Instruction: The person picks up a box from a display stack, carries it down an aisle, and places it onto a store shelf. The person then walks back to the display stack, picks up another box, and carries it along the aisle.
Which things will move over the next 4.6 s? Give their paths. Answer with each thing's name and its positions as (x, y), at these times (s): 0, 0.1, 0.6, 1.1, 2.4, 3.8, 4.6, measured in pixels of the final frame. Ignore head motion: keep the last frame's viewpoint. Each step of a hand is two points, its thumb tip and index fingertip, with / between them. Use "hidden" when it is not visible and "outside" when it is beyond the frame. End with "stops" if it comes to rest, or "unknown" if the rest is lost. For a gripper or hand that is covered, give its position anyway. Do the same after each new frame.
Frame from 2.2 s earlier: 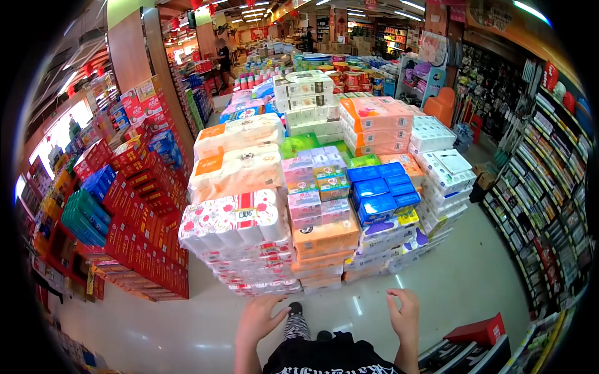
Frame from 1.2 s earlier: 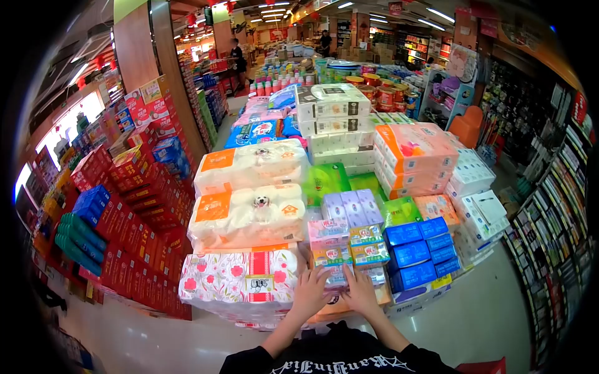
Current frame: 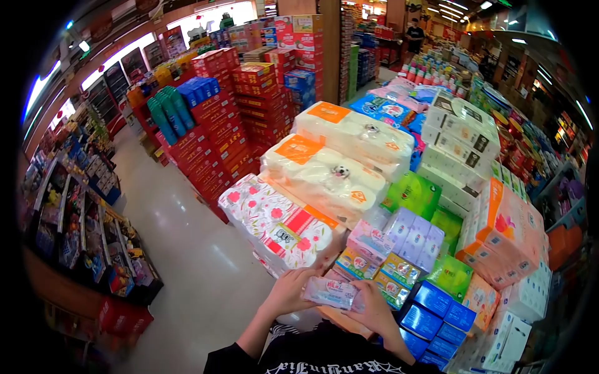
pink soap box: (330, 293) (324, 297) (193, 354) outside (92, 340) hidden hidden
left hand: (318, 302)/(317, 273) (309, 309)/(304, 278) (188, 358)/(174, 337) outside (100, 348)/(95, 349) unknown
right hand: (344, 312)/(353, 283) (339, 316)/(346, 283) (208, 356)/(203, 331) outside/(135, 363) (86, 330)/(89, 329) unknown

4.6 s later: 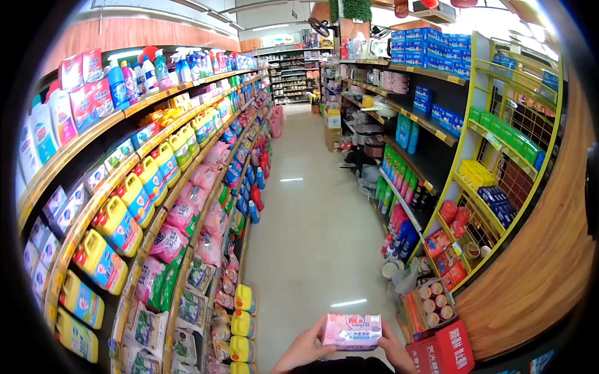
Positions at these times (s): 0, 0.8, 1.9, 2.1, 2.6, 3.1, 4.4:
pink soap box: (352, 332) (264, 246) (294, 145) (286, 127) (276, 119) (282, 108) (281, 98)
left hand: (335, 348)/(329, 317) (253, 259)/(240, 243) (286, 151)/(276, 146) (278, 131)/(268, 127) (269, 123)/(261, 121) (278, 110)/(270, 110) (281, 99)/(272, 97)
right hand: (376, 337)/(371, 315) (278, 250)/(281, 230) (305, 150)/(309, 142) (298, 132)/(301, 125) (285, 121)/(288, 118) (291, 108)/(291, 108) (285, 100)/(289, 99)

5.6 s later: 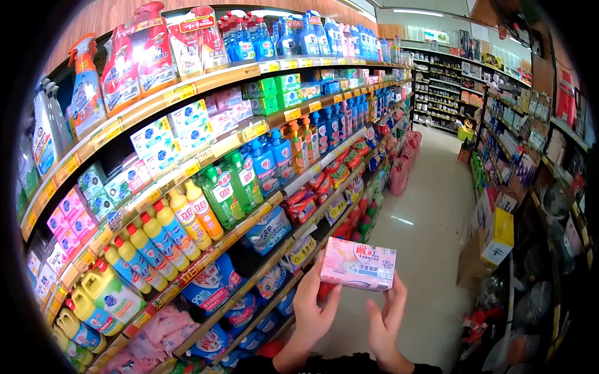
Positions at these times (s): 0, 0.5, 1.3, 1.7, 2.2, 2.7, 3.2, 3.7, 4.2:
pink soap box: (358, 265) (328, 191) (256, 107) (247, 113) stops
left hand: (339, 286)/(322, 258) (319, 202)/(301, 181) (255, 116)/(239, 104) (243, 115)/(234, 111) (245, 114)/(236, 109) (241, 117)/(231, 105) (240, 112)/(234, 114) (285, 129)/(245, 105) (319, 343)/(306, 372)
right hand: (367, 306)/(392, 270) (332, 223)/(353, 191) (276, 121)/(278, 99) (269, 108)/(265, 96) (267, 108)/(263, 99) (266, 116)/(263, 108) (256, 121)/(257, 113) (300, 111)/(289, 96) (307, 209)/(292, 197)

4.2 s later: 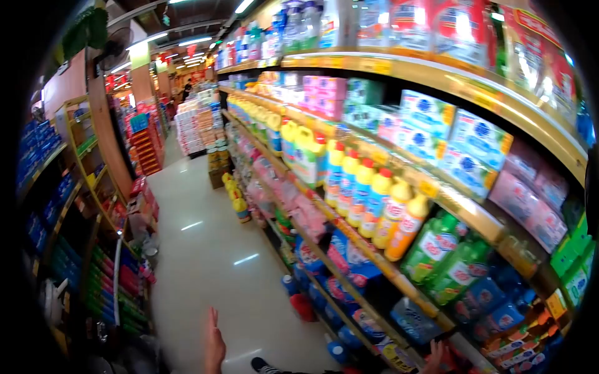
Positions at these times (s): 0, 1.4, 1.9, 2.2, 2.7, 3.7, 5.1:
left hand: (224, 320)/(214, 300) (133, 205)/(135, 204) (149, 181)/(152, 183) (137, 167)/(140, 168) (125, 171)/(127, 176) (155, 143)/(156, 148) (153, 134)/(153, 133)
right hand: (410, 365)/(434, 345) (221, 164)/(216, 167) (228, 161)/(225, 165) (206, 152)/(205, 153) (177, 146)/(177, 150) (192, 130)/(190, 136) (179, 120)/(178, 121)

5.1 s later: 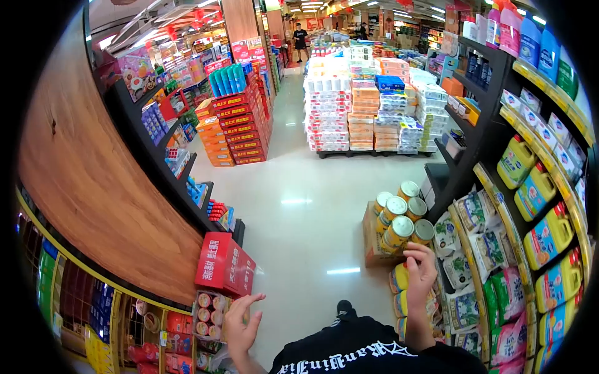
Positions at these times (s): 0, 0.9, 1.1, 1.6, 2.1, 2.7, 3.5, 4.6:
left hand: (261, 313)/(259, 297) (318, 163)/(321, 155) (303, 139)/(305, 132) (292, 130)/(293, 125) (324, 103)/(324, 98) (346, 97)/(345, 95) (334, 82)/(334, 80) (355, 71)/(353, 69)
right hand: (412, 258)/(406, 255) (386, 165)/(386, 163) (370, 141)/(368, 141) (345, 123)/(343, 124) (362, 99)/(361, 97) (374, 98)/(374, 97) (360, 82)/(360, 81) (365, 70)/(366, 68)

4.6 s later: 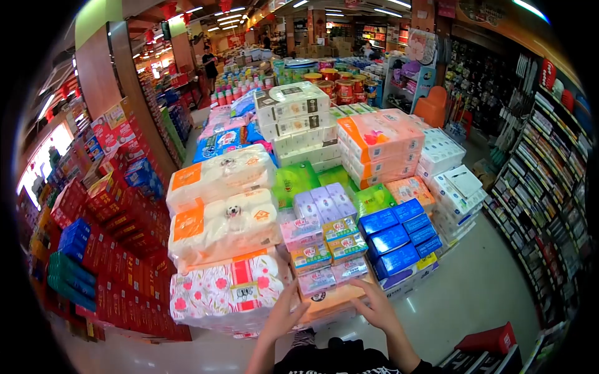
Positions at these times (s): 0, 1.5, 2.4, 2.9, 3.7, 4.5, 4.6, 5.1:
pink soap box: (301, 231) (411, 348) hidden hidden hidden hidden hidden hidden
left hand: (309, 307)/(299, 282) outside/(389, 319) unknown
right hand: (352, 301)/(354, 281) (376, 369)/(416, 368) unknown

